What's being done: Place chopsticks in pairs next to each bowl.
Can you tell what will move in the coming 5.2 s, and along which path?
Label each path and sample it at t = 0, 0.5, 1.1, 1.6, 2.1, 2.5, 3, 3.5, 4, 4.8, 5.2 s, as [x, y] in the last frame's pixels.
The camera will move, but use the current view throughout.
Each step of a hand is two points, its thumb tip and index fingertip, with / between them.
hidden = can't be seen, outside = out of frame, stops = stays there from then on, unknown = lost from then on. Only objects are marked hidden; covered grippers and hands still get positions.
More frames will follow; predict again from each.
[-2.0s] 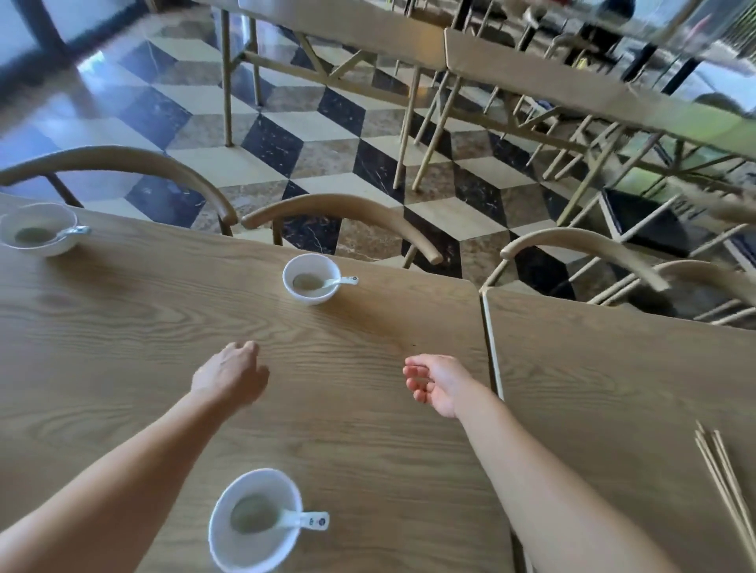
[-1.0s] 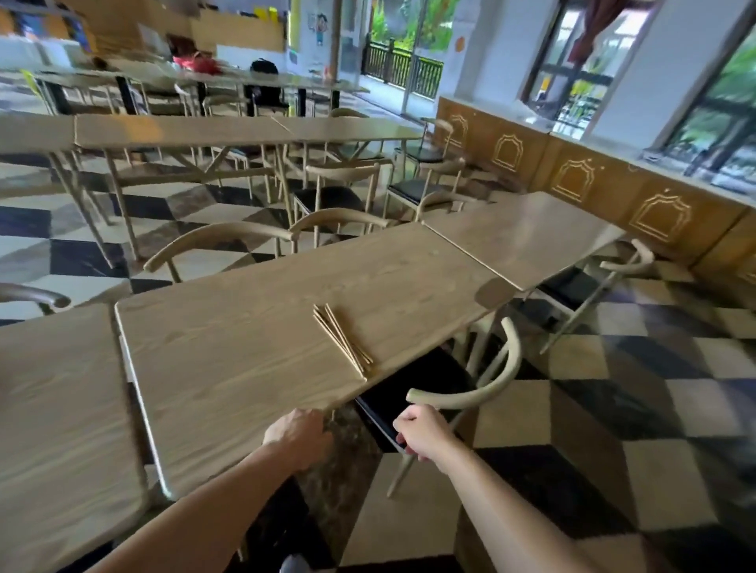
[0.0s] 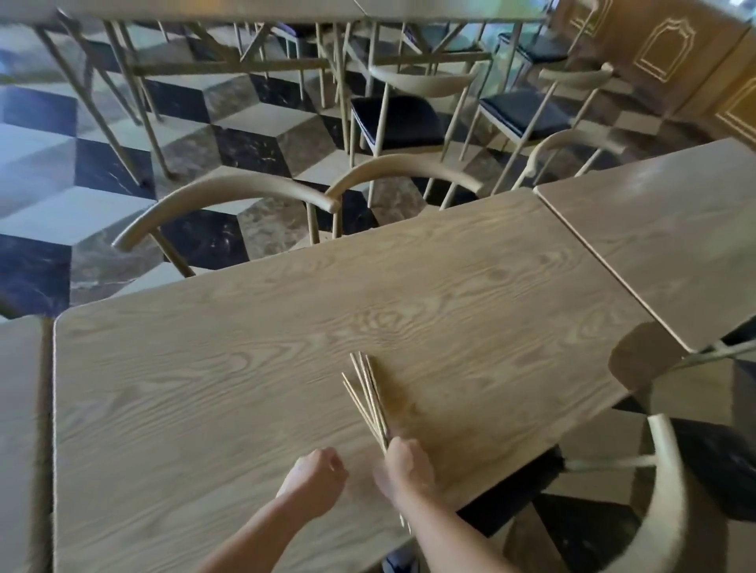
bundle of wooden chopsticks: [377, 419] [301, 477] outside outside hidden hidden outside outside outside outside outside
left hand: [336, 465]/[340, 477] [284, 401]/[323, 419] outside unknown
right hand: [388, 461]/[391, 460] [293, 539]/[302, 544] outside unknown

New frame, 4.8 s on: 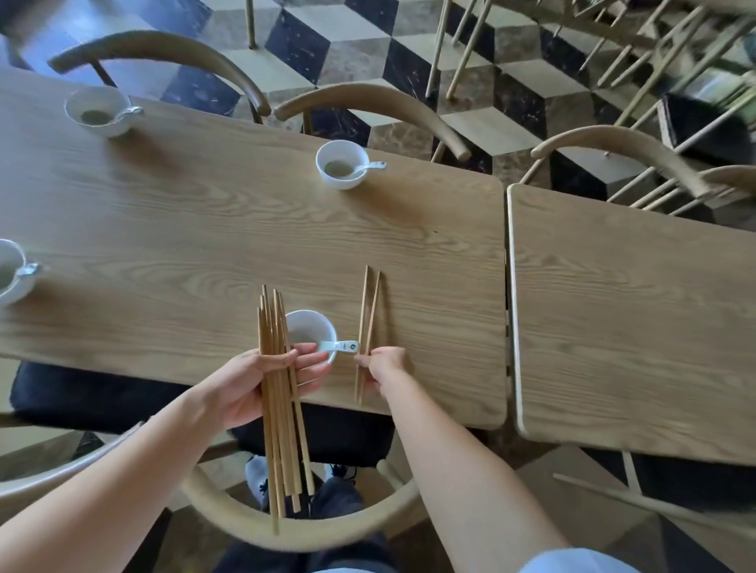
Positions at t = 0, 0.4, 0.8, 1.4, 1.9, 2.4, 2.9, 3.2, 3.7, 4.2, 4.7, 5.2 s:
bundle of wooden chopsticks: [280, 404] [265, 405] [258, 408] [250, 420] [235, 431] [246, 433] [267, 426] [269, 421] [288, 364] [308, 340] [309, 343] [307, 361]
pair of wooden chopsticks: [367, 334] [344, 329] [344, 326] [376, 332] [374, 334] stops
left hand: [299, 357]/[320, 350] [284, 359]/[307, 353] [278, 360]/[299, 354] [268, 371]/[291, 363] [253, 383]/[273, 373] [265, 385]/[285, 376] [287, 380]/[306, 373] [286, 376]/[305, 370] [304, 325]/[321, 321] [326, 310]/[341, 305] [327, 311]/[342, 307] [325, 322]/[341, 316]
right hand: [351, 356]/[364, 353] [348, 364]/[366, 349] [312, 376]/[349, 351] [368, 369]/[372, 369] [360, 346]/[358, 347] [374, 362]/[388, 365] [366, 365]/[374, 358] [372, 364]/[378, 360] [373, 308]/[386, 307] [382, 311]/[384, 305] [385, 309]/[383, 306] [379, 319]/[386, 317]

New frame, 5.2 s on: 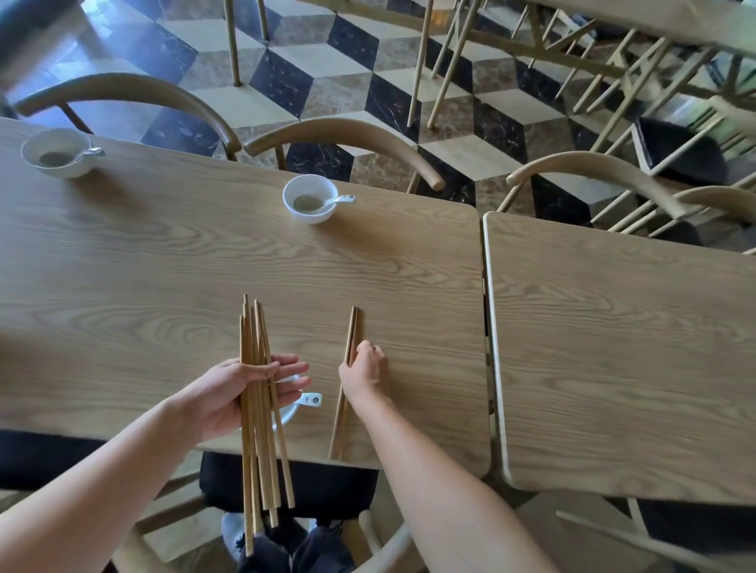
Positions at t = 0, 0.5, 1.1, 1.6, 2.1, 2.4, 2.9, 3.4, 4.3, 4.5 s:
bundle of wooden chopsticks: [260, 417] [257, 433] [156, 462] [87, 483] [168, 395] [224, 316] [278, 290] [280, 294] [268, 295] [268, 298]
pair of wooden chopsticks: hidden hidden [199, 439] [128, 472] [273, 375] [370, 251] [366, 233] stops
left hand: [280, 371]/[300, 363] [278, 379]/[302, 377] [195, 394]/[223, 403] [130, 428]/[164, 425] [204, 342]/[232, 347] [252, 272]/[269, 276] [298, 258]/[311, 261] [300, 264]/[314, 266] [287, 268]/[300, 267] [288, 271]/[300, 268]
right hand: [348, 360]/[356, 357] [312, 409]/[302, 429] [164, 484]/[167, 479] [76, 531]/[88, 524] [235, 420]/[242, 418] [352, 281]/[360, 275] [356, 249]/[365, 247] [356, 256]/[363, 257] stops

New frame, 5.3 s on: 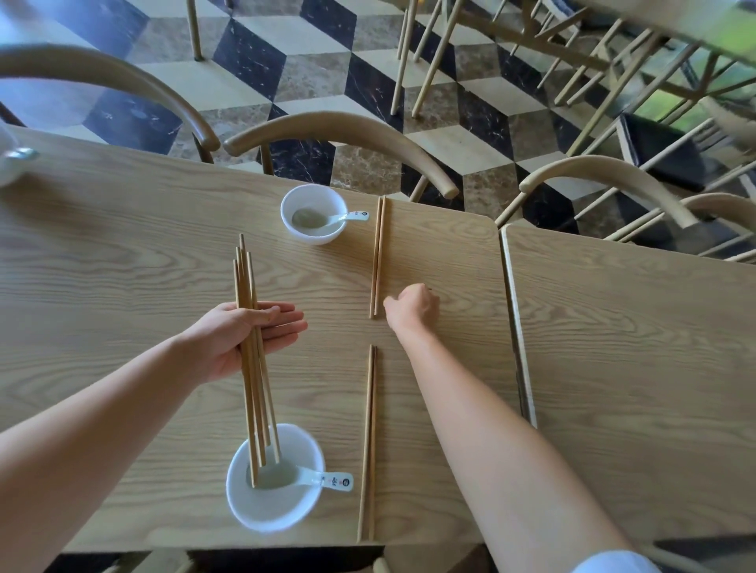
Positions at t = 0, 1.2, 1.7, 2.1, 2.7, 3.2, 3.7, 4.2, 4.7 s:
bundle of wooden chopsticks: [254, 360] outside outside hidden hidden hidden hidden hidden hidden
pair of wooden chopsticks: hidden hidden hidden [22, 468] [0, 428] [24, 424] [3, 418] [7, 415] [11, 405]
left hand: [281, 317]/[297, 313] outside outside outside outside outside outside outside outside

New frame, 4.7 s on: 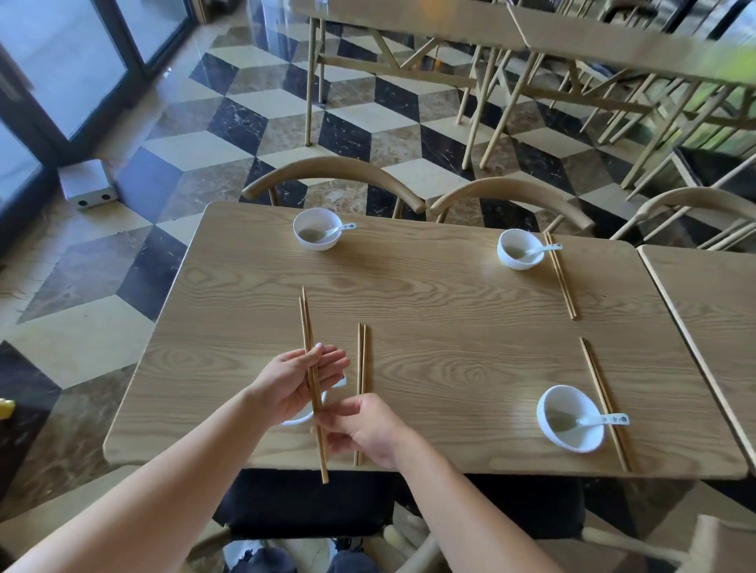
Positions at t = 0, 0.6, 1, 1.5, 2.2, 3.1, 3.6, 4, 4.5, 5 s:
pair of wooden chopsticks: [314, 385] [333, 371] [386, 281] [360, 252] [358, 256] [372, 258] [373, 258] [371, 257] [374, 257] [364, 257]
left hand: [324, 348]/[339, 353] [337, 324]/[351, 333] [329, 291]/[319, 303] [275, 300]/[252, 283] stops
right hand: [314, 418]/[313, 424] [331, 422]/[331, 422] [377, 325]/[379, 324] [362, 283]/[367, 280] [358, 286]/[365, 283] [367, 276]/[373, 280] [366, 281]/[373, 275] [367, 276]/[377, 271] [368, 268]/[382, 273] [360, 277]/[368, 278]

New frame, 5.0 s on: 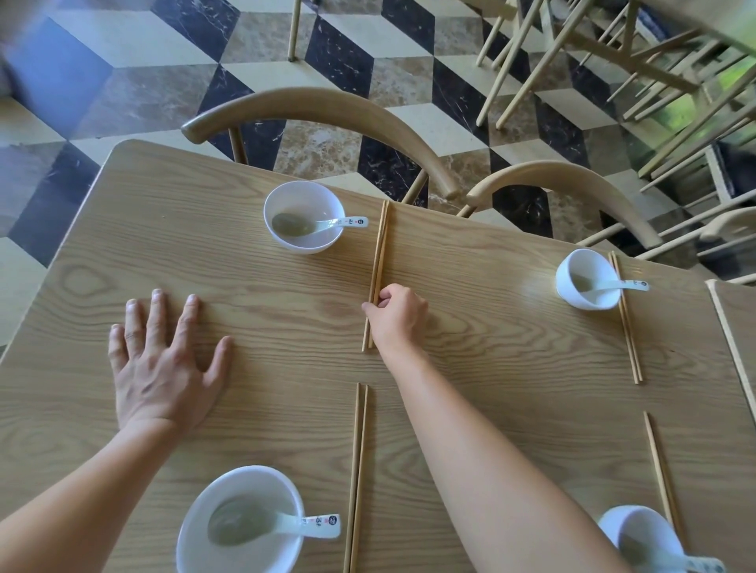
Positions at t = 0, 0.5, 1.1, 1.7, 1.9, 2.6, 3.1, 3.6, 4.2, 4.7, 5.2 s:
pair of wooden chopsticks: [357, 476] [357, 476] [357, 476] [357, 476] [357, 476] [357, 476] [357, 476] [350, 497] stops
right hand: [365, 302]/[376, 304] [365, 307]/[376, 303] [365, 304]/[376, 307] [388, 316]/[380, 313] [368, 343]/[380, 321] [364, 350]/[380, 330] [349, 415]/[368, 408] [354, 417]/[365, 415] [375, 305]/[388, 310] [366, 329]/[376, 320] [367, 329]/[376, 324]

